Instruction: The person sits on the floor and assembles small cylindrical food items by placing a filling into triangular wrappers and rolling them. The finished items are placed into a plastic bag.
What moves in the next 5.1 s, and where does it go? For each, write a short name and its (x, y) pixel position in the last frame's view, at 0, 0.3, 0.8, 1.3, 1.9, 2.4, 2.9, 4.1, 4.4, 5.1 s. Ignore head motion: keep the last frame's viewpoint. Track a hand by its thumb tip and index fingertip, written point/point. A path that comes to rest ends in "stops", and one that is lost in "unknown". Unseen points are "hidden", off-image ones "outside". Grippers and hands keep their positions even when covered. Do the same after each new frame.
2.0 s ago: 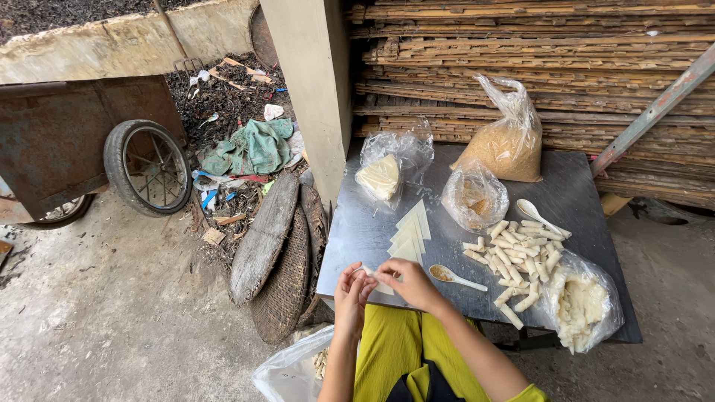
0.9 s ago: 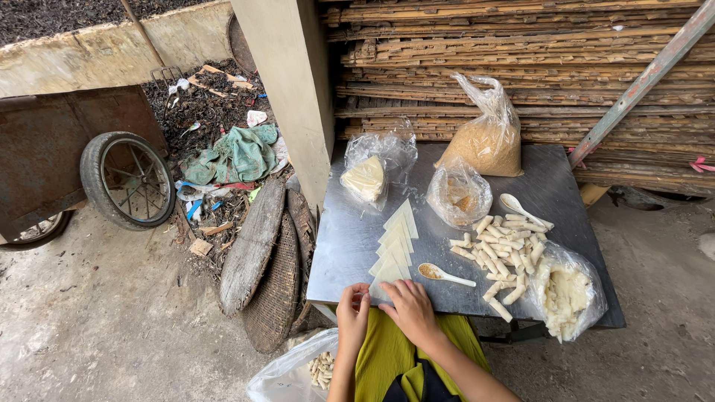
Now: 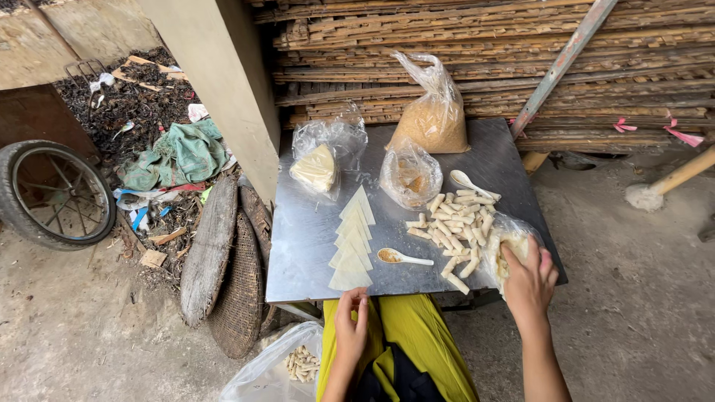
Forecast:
left hand: (364, 300)/(364, 292) (368, 305)/(368, 296) (359, 305)/(360, 295) (387, 305)/(389, 295) (484, 297)/(486, 273) (369, 289)/(367, 276) (353, 293)/(352, 287) (359, 277)/(336, 249) stops
right hand: (517, 276)/(504, 250) (520, 272)/(503, 259) (532, 270)/(512, 261) (525, 283)/(503, 265) (512, 285)/(505, 283) (432, 279)/(405, 264) (394, 268)/(369, 255) (380, 264)/(352, 250) (381, 257)/(348, 245) (379, 237)/(351, 221)

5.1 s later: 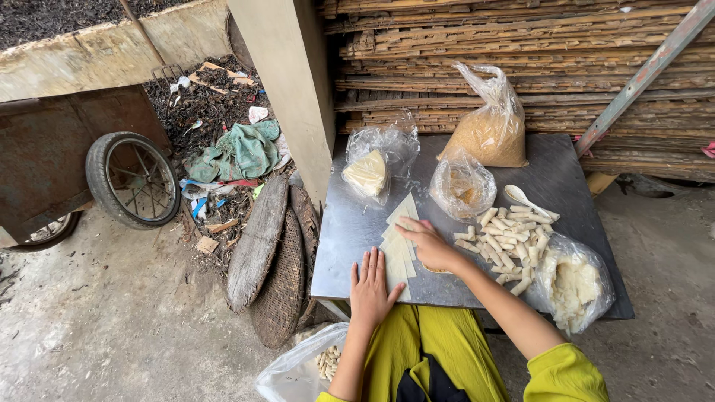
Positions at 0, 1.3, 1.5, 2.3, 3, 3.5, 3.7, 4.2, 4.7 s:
white plastic soup spoon: (436, 269) (436, 269) (436, 269) (436, 269) (436, 269) (436, 269) (437, 264) (456, 245) (474, 191)
left hand: (404, 282)/(378, 251) (393, 263)/(386, 240) (394, 263)/(386, 240) (393, 263)/(386, 241) (393, 263)/(386, 241) (391, 263)/(384, 243) (377, 269)/(375, 257) (377, 293)/(373, 276) (376, 296)/(374, 278)
right hand: (425, 246)/(398, 227) (422, 226)/(405, 201) (423, 234)/(401, 211) (422, 217)/(403, 194) (428, 216)/(410, 201) (422, 201)/(419, 184) (444, 252)/(450, 240) (472, 257)/(470, 251) (482, 195)/(479, 192)

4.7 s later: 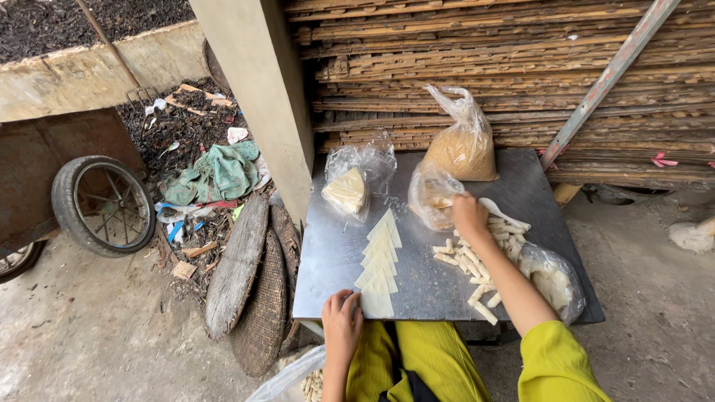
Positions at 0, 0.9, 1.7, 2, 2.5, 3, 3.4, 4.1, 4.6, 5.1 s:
white plastic soup spoon: (447, 202) (448, 210) (381, 291) (377, 292) (396, 283) (428, 274) (433, 278) stops
left hand: (357, 310)/(355, 293) (358, 308)/(353, 295) (358, 307)/(354, 294) (357, 308)/(353, 296) (360, 307)/(359, 295) (364, 312)/(369, 295) (367, 311)/(369, 302) (366, 310)/(369, 296) (366, 312)/(368, 303) (368, 300)/(369, 294)
right hand: (456, 205)/(453, 203) (461, 207)/(455, 208) (398, 289)/(392, 284) (401, 301)/(390, 289) (412, 288)/(410, 282) (419, 294)/(424, 279) (386, 317)/(389, 308) (388, 314)/(392, 305) (382, 314)/(383, 297) (378, 302)/(380, 296)

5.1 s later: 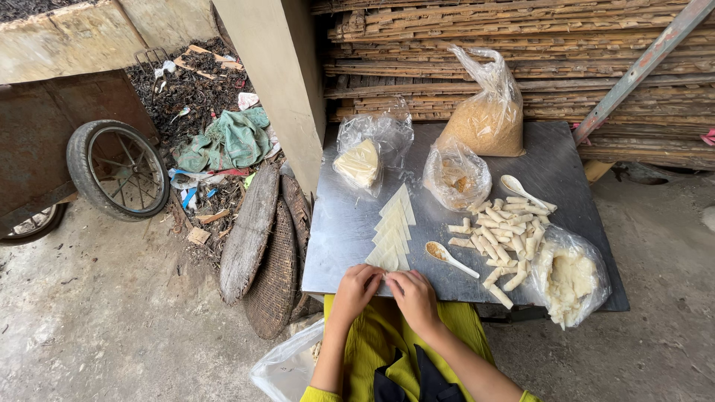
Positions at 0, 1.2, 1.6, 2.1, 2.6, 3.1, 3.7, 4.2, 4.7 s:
triangular pastry wrapper: (385, 275) (387, 264) (386, 267) (389, 261) (391, 257) (394, 252) (398, 245) (418, 232) (461, 243)
left hand: (379, 278)/(380, 272) (381, 270)/(383, 265) (383, 271)/(384, 264) (384, 268)/(386, 259) (386, 262)/(389, 250) (387, 256)/(391, 248) (393, 252)/(396, 233) (376, 260)/(370, 250) (374, 274)/(381, 264)
right hand: (389, 281)/(391, 275) (392, 269)/(392, 266) (386, 277)/(390, 266) (390, 266)/(393, 261) (394, 263)/(395, 258) (398, 259)/(402, 247) (401, 257)/(404, 241) (429, 243)/(430, 239) (469, 259)/(479, 251)

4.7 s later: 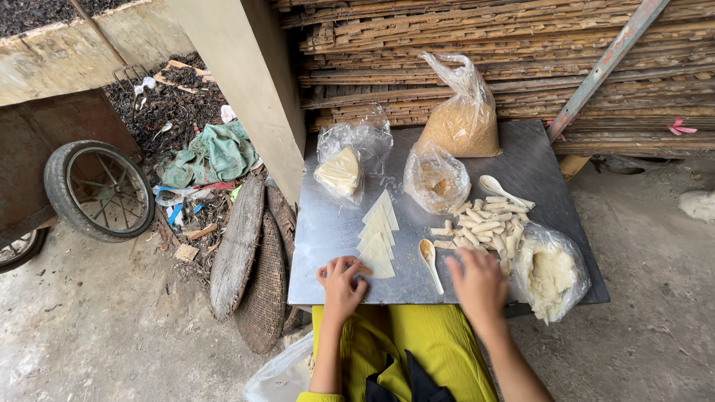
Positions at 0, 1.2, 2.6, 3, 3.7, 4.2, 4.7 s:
white plastic soup spoon: (430, 262) (456, 191) (458, 190) (384, 256) (380, 256) (416, 248) (419, 249)
right hand: (452, 260)/(461, 251) (473, 192)/(461, 185) (479, 189)/(470, 187) (403, 255)/(392, 248) (407, 264)/(395, 253) (431, 249)/(431, 244) (388, 274)/(391, 272)

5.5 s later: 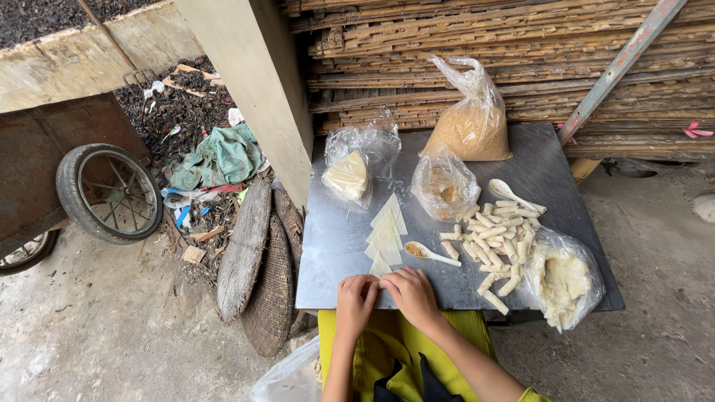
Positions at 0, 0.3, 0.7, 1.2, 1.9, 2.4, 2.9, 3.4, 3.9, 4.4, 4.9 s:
left hand: (375, 284)/(375, 281) (376, 281)/(374, 275) (378, 288)/(378, 281) (375, 281)/(375, 278) (377, 280)/(375, 276) (378, 283)/(376, 276) (380, 287)/(377, 276) (377, 282)/(376, 273) (374, 281)/(374, 269) (374, 268)/(376, 252) (378, 247)/(378, 242)
right hand: (385, 282)/(385, 279) (384, 278)/(385, 274) (384, 283)/(383, 278) (385, 283)/(383, 270) (382, 282)/(382, 276) (386, 281)/(383, 273) (388, 285)/(385, 277) (385, 280)/(382, 270) (389, 280)/(380, 265) (479, 229)/(484, 222) (438, 264)/(444, 254)

